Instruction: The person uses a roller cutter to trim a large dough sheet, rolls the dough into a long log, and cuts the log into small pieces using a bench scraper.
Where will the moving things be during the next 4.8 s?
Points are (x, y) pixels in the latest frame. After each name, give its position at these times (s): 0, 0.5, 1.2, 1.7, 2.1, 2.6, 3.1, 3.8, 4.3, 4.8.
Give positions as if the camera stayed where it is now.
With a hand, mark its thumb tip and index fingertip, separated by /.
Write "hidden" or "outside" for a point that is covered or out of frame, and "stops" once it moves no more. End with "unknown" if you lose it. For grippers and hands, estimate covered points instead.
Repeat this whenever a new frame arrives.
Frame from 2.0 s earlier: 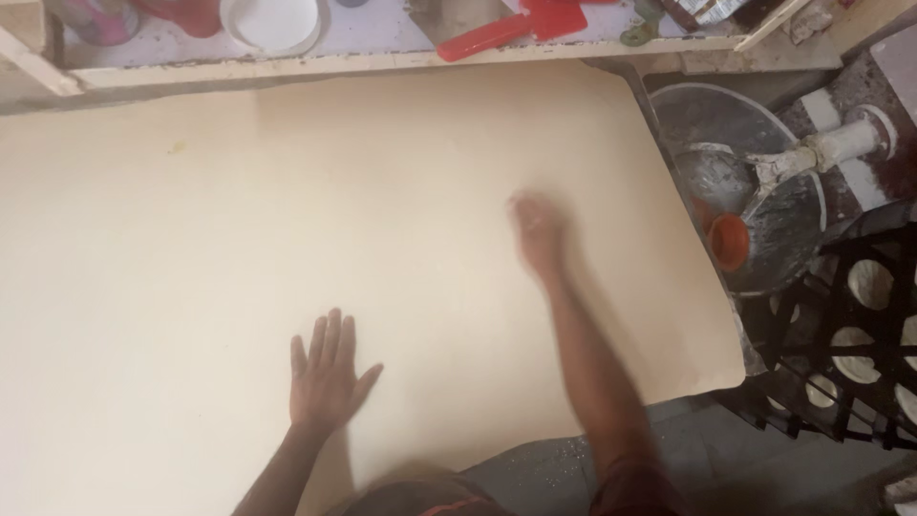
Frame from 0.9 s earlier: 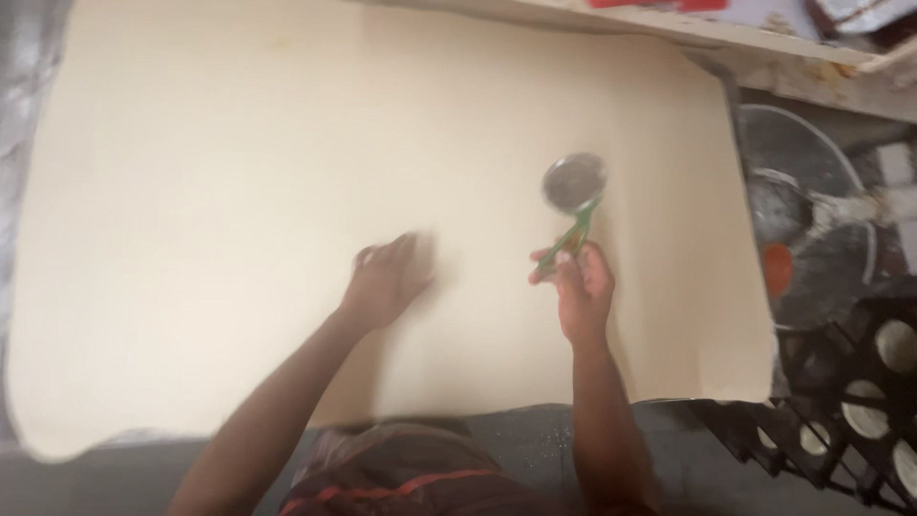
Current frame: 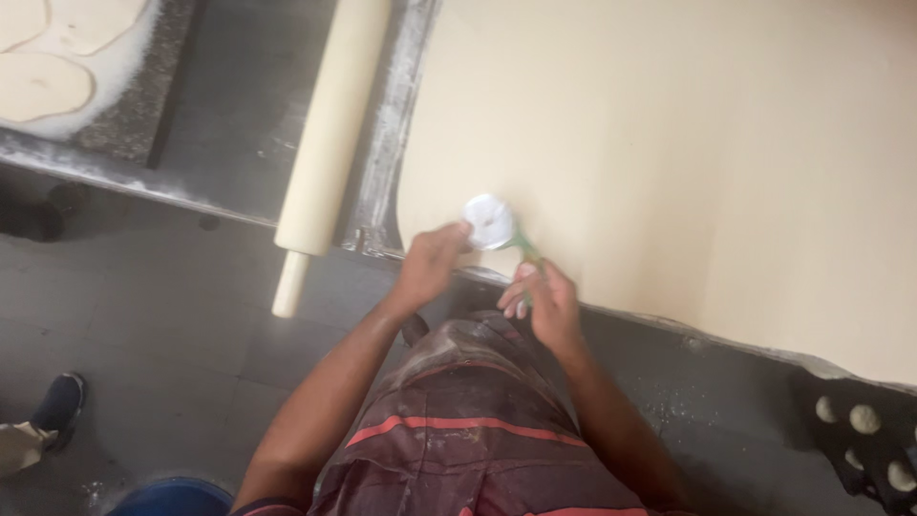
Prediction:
green-handled roller cutter: (510, 238) (455, 212) (453, 131) outside outside outside outside outside (402, 5) (399, 70)
white rolling pin: (335, 115) (279, 160) (363, 13) (314, 32) stops
left hand: (465, 226)/(486, 232) (284, 325)/(234, 319) (328, 164)/(311, 175) (380, 89)/(386, 80) (384, 73)/(384, 52) (379, 75)/(385, 55) (370, 77)/(383, 57) (370, 80)/(391, 53) (373, 93)/(388, 69) (377, 97)/(392, 87)
right hand: (530, 266)/(516, 274) (482, 245)/(467, 256) (482, 174)/(460, 177) (442, 20)/(438, 23) outside outside outside outside/(428, 1) (406, 46)/(417, 56) (403, 112)/(416, 120)

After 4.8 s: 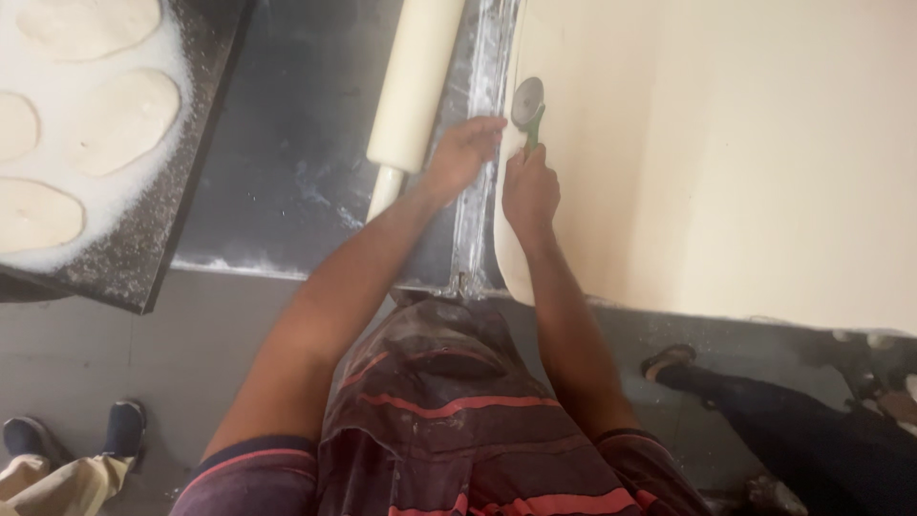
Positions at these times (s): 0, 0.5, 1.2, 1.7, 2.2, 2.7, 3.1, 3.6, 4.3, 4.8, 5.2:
green-handled roller cutter: (532, 118) (515, 230) (583, 324) (667, 332) (709, 337) (684, 320) (734, 329) (787, 321) (766, 307) (766, 280) (746, 232)
thin dough strip: (504, 100) (501, 150) (488, 153) (465, 158) (580, 220) (632, 160) stops
left hand: (493, 139)/(505, 126) (491, 150)/(498, 132) (493, 156)/(477, 151) (561, 225)/(554, 216) (624, 215)/(606, 186) (539, 361)/(525, 355) (615, 414)/(602, 410) (745, 360)/(721, 302) (713, 346)/(689, 293) (603, 230)/(597, 187) (646, 182)/(663, 132)
right hand: (516, 153)/(526, 158) (501, 269)/(514, 267) (577, 361)/(572, 361) (657, 371)/(646, 367) (694, 378)/(680, 372) (700, 354)/(690, 354) (744, 363)/(726, 365) (786, 355)/(768, 353) (766, 340)/(750, 339) (755, 310)/(734, 309) (743, 261)/(712, 269)

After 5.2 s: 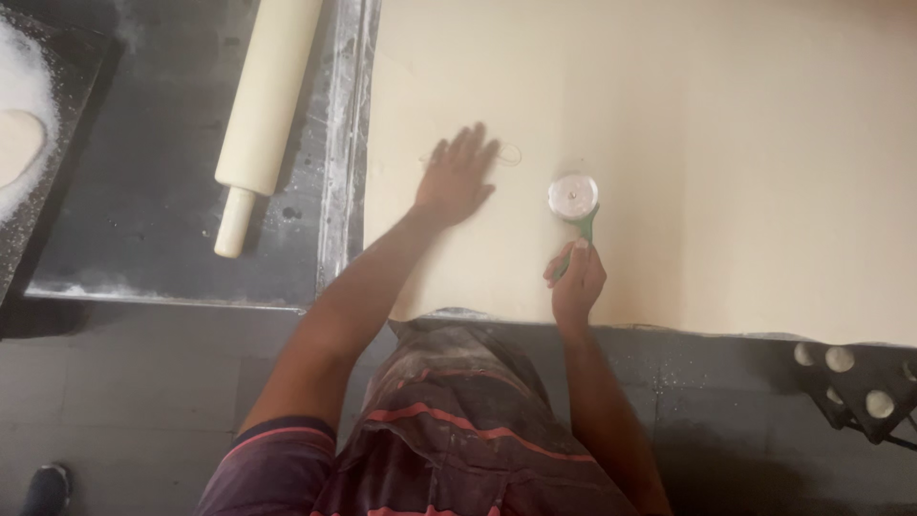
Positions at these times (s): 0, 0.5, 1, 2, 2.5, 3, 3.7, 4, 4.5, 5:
green-handled roller cutter: (579, 215) (574, 70) outside outside outside (593, 64) (586, 181) (590, 283) (653, 320) (596, 259)
left hand: (491, 186)/(493, 138) (488, 168)/(490, 138) (531, 179)/(525, 132) (531, 177)/(526, 132) (530, 178)/(524, 132) (528, 228)/(522, 178) (532, 289)/(524, 233) (537, 286)/(531, 229) (536, 292)/(533, 236) (533, 345)/(515, 333)
right hand: (582, 243)/(560, 256) (564, 98)/(563, 101) outside outside (594, 3)/(595, 15) (585, 88)/(587, 96) (582, 212)/(585, 213) (587, 324)/(589, 320) (647, 358)/(629, 355) (600, 298)/(587, 297)

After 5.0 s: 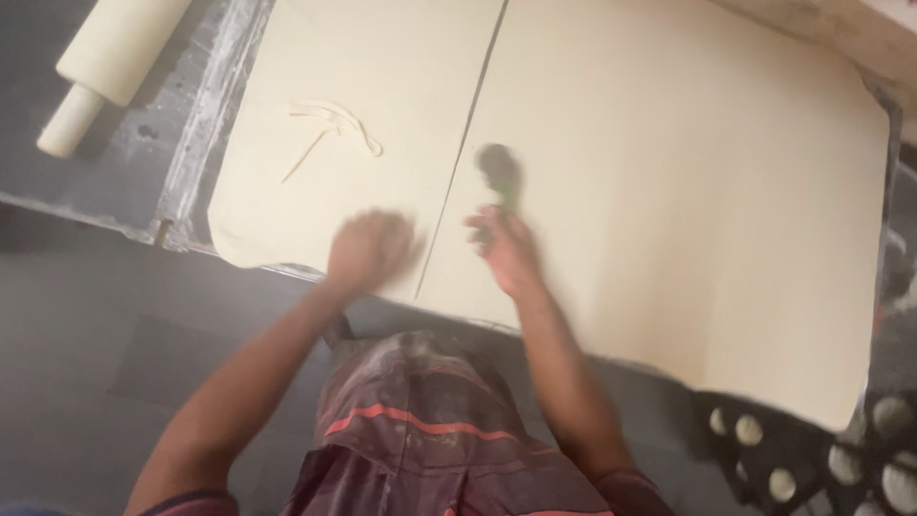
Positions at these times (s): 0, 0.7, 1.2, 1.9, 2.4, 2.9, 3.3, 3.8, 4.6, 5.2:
green-handled roller cutter: (503, 182) (401, 161) (401, 161) (401, 161) (401, 161) (401, 161) (401, 161) (401, 161) (491, 160) (733, 201)
large dough sheet: (673, 201) (673, 201) (683, 194) (684, 190) (747, 207) (780, 233) (804, 203) stops
left hand: (412, 243)/(400, 233) (426, 281)/(429, 268) (403, 246)/(400, 236) (449, 238)/(453, 225) (631, 272)/(640, 263) (854, 391)/(878, 386) (806, 369)/(816, 348) (517, 309)/(511, 292) (351, 206)/(347, 193) (299, 165)/(303, 151)
right hand: (491, 210)/(482, 212) (462, 266)/(467, 246) (435, 282)/(424, 273) (468, 224)/(473, 213) (582, 132)/(577, 128) (902, 251)/(897, 240) outside (705, 206)/(705, 195) (518, 184)/(525, 156) (723, 220)/(734, 218)

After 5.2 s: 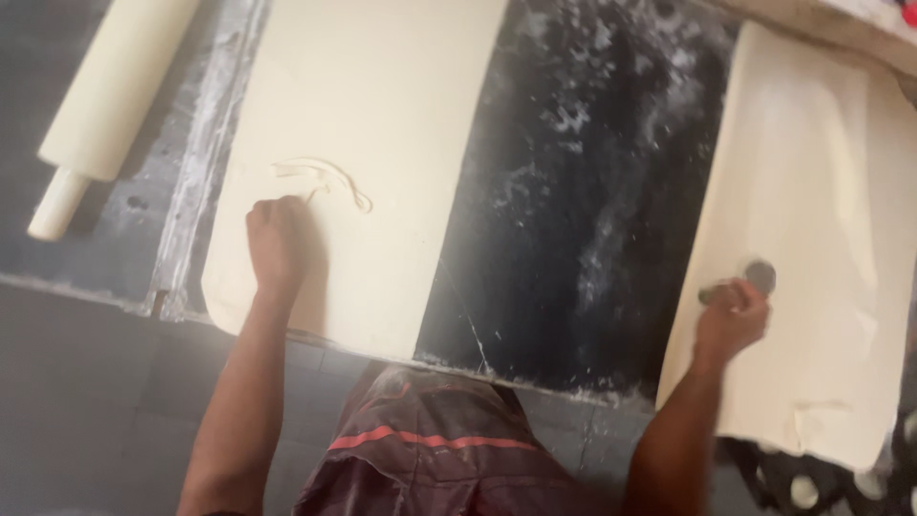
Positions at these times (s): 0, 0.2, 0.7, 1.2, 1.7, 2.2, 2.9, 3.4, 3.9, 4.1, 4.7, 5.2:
green-handled roller cutter: (745, 284) (760, 233) stops
rectangular dough piece: (358, 158) (358, 158) (358, 158) (438, 93) (432, 83) (429, 66) (460, 145) (455, 183) (478, 182) (481, 196) (485, 214) (458, 197)
thin dough strip: (321, 175) (338, 173) (427, 151) (427, 151) (427, 151) (427, 151) (427, 151) (427, 151) (427, 151) (427, 151) (427, 151) (413, 157)
left hand: (290, 218)/(295, 203) (356, 236)/(357, 222) (376, 296)/(346, 290) (423, 325)/(394, 326) (404, 311)/(390, 331) (380, 264)/(354, 259) (282, 199)/(274, 172) (254, 141)/(230, 127) (316, 76)/(300, 46) (318, 84)/(305, 69) (408, 124)/(396, 124) (411, 139)/(410, 134)
right hand: (726, 286)/(737, 283) (623, 212)/(630, 203) (526, 45)/(528, 31) outside outside outside (666, 265)/(671, 261) (645, 352)/(654, 350) (669, 216)/(687, 207) (676, 196)/(704, 187) (660, 178)/(677, 164) (431, 164)/(414, 127)

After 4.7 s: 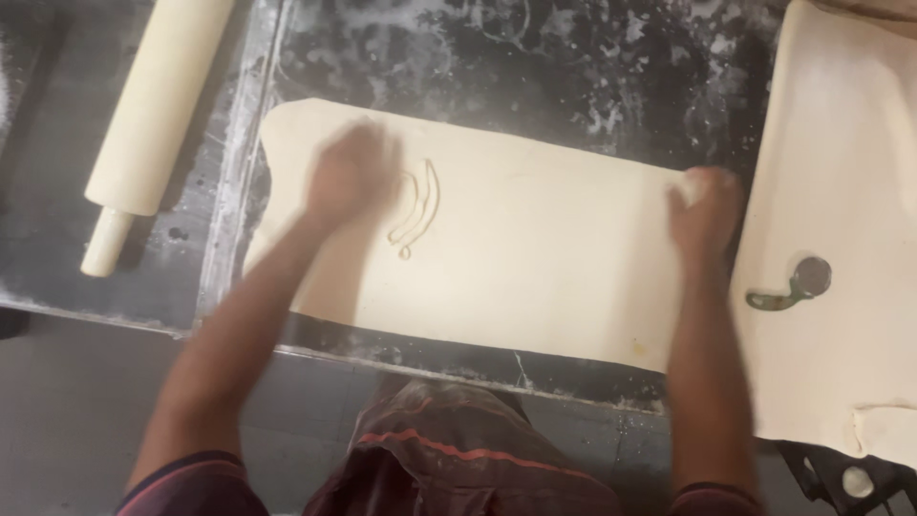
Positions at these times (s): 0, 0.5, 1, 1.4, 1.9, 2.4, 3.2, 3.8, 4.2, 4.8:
rectangular dough piece: (480, 236) (445, 226) stops
thin dough strip: (420, 205) (392, 192) (447, 190) (577, 182) (543, 175) (497, 128) stops
left hand: (385, 156)/(374, 156) (376, 186)/(375, 180) (357, 158)/(358, 131) (494, 140)/(501, 128) (425, 130)/(432, 121) (440, 190)/(439, 139) (399, 215)/(395, 159) (432, 293)/(451, 240) (432, 302)/(450, 252) (424, 307)/(435, 257)
right hand: (670, 193)/(689, 177) (409, 200)/(387, 163) (536, 195)/(538, 186) (700, 213)/(706, 197) (684, 206)/(684, 191) (638, 212)/(665, 191) (462, 247)/(498, 206) (427, 364)/(460, 343) (423, 501)/(435, 494) (411, 515)/(410, 508)

